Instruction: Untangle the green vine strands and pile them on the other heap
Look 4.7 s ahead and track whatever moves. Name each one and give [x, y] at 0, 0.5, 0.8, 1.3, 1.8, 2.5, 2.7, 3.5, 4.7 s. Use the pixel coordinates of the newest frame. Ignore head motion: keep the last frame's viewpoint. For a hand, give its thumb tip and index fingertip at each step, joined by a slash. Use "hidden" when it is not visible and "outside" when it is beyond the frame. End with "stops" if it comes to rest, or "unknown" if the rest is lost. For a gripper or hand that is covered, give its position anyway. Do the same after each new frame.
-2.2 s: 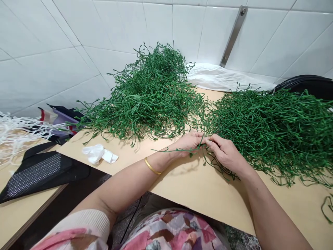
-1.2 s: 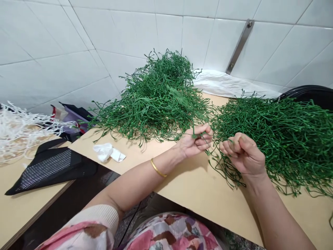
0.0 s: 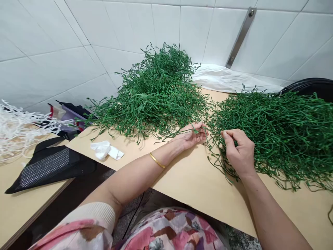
green vine strand: [191, 131] [197, 133] [197, 135] [202, 147] [198, 139] [198, 135] [199, 138] [198, 139] [214, 141]
left hand: [204, 124]/[204, 127] [203, 126]/[204, 128] [206, 126]/[205, 129] [213, 132]/[213, 134] [205, 134]/[203, 132] [206, 128]/[207, 131] [209, 128]/[210, 133] [207, 132]/[208, 130] [216, 137]/[215, 140]
right hand: [226, 136]/[222, 139] [219, 137]/[213, 132] [218, 140]/[213, 140] [213, 140]/[211, 144] [208, 145]/[209, 151] [215, 137]/[213, 138] [209, 137]/[211, 137] [204, 143]/[206, 147] [260, 127]/[256, 125]

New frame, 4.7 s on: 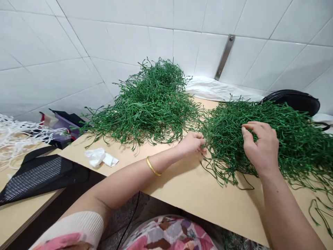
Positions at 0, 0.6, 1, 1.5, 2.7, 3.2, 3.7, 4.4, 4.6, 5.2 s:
green vine strand: [204, 146] [204, 151] [204, 148] [212, 144] [199, 144] [197, 137] [195, 162] [206, 152] [201, 157] [199, 155]
left hand: [207, 141]/[206, 145] [208, 139]/[204, 144] [207, 141]/[202, 147] [202, 133]/[204, 141] [199, 130]/[198, 131] [194, 126]/[190, 124] [202, 146]/[195, 142] [204, 140]/[199, 137] [203, 139]/[199, 135] [201, 140]/[200, 139]
right hand: [243, 131]/[240, 129] [224, 139]/[222, 138] [213, 141]/[213, 138] [215, 142]/[213, 143] [218, 141]/[214, 137] [203, 151]/[199, 150] [208, 151]/[202, 153] [214, 141]/[214, 140] [215, 139]/[213, 142] [216, 152]/[211, 152]

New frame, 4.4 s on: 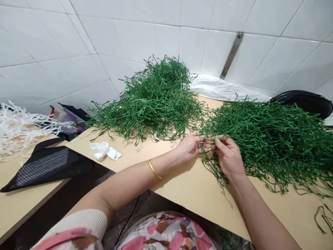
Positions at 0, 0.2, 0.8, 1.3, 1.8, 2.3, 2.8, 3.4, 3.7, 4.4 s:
green vine strand: [208, 151] [203, 156] [201, 153] [203, 156] [201, 158] [203, 161] [204, 163] [204, 165] [202, 163] [202, 161]
left hand: [207, 139]/[202, 135] [206, 138]/[202, 134] [203, 138]/[203, 137] [204, 141]/[205, 139] [202, 143]/[202, 145] [205, 146]/[202, 149] [205, 151]/[206, 151] [209, 149]/[208, 149] [208, 149]/[203, 154] [205, 147]/[200, 152]
right hand: [217, 140]/[217, 139] [218, 138]/[216, 141] [218, 151]/[214, 151] [216, 143]/[214, 144] [213, 144]/[209, 146] [201, 153]/[202, 143] [209, 148]/[207, 151] [210, 143]/[205, 144] [209, 142]/[208, 147] [212, 145]/[209, 148]

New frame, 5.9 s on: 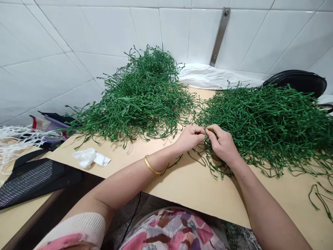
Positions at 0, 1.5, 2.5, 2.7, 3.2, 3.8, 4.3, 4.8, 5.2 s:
green vine strand: [191, 149] [188, 142] [168, 148] [176, 145] [180, 147] [177, 148] [178, 152] [191, 146] [191, 146]
left hand: [205, 138]/[204, 142] [193, 117]/[188, 119] [192, 133]/[190, 134] [200, 131]/[199, 132] [203, 135]/[200, 137] [202, 134]/[200, 138] [208, 134]/[202, 142] [199, 121]/[196, 126] [192, 113]/[194, 117]
right hand: [208, 132]/[206, 134] [225, 128]/[223, 127] [197, 147]/[199, 141] [205, 141]/[205, 138] [204, 139]/[198, 127] [203, 137]/[200, 138] [213, 133]/[213, 143] [228, 124]/[225, 124] [198, 141]/[198, 133]

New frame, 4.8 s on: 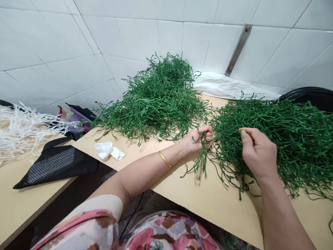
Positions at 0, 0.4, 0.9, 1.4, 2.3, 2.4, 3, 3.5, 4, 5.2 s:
green vine strand: [202, 151] [202, 151] [185, 151] [201, 159] [209, 139] [209, 139] [207, 148] [200, 145] [206, 146] [204, 153]
left hand: [213, 128]/[209, 132] [207, 119]/[208, 123] [205, 145]/[204, 143] [215, 134]/[214, 141] [217, 134]/[212, 133] [218, 136]/[212, 134] [210, 130]/[207, 131] [208, 130]/[201, 130] [214, 135]/[208, 136] [213, 132]/[205, 134]
right hand: [243, 134]/[240, 134] [211, 147]/[210, 139] [229, 139]/[228, 142] [225, 133]/[224, 134] [219, 140]/[218, 130] [218, 140]/[215, 134] [221, 139]/[220, 145] [228, 138]/[223, 131] [218, 138]/[212, 136] [214, 141]/[213, 145]

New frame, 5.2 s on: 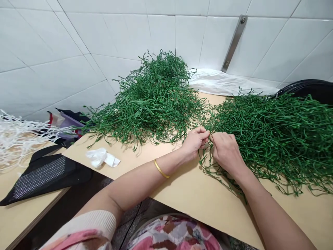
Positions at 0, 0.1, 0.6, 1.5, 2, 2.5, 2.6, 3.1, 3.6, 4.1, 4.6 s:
green vine strand: [204, 154] [203, 161] [184, 151] [190, 163] [186, 162] [186, 163] [185, 163] [185, 162] [186, 161] [185, 162] [183, 159]
left hand: [212, 133]/[204, 135] [212, 133]/[204, 135] [201, 123]/[198, 123] [208, 131]/[207, 131] [208, 135]/[205, 134] [212, 135]/[207, 134] [213, 136]/[208, 135] [214, 141]/[212, 137] [212, 134]/[207, 133] [214, 142]/[211, 139] [214, 136]/[208, 138]
right hand: [214, 141]/[213, 146] [213, 141]/[212, 144] [224, 136]/[219, 141] [210, 142]/[210, 149] [228, 136]/[230, 131] [216, 142]/[214, 136] [216, 142]/[214, 136] [217, 141]/[217, 141] [220, 141]/[216, 136] [216, 143]/[216, 145] [215, 144]/[210, 136]

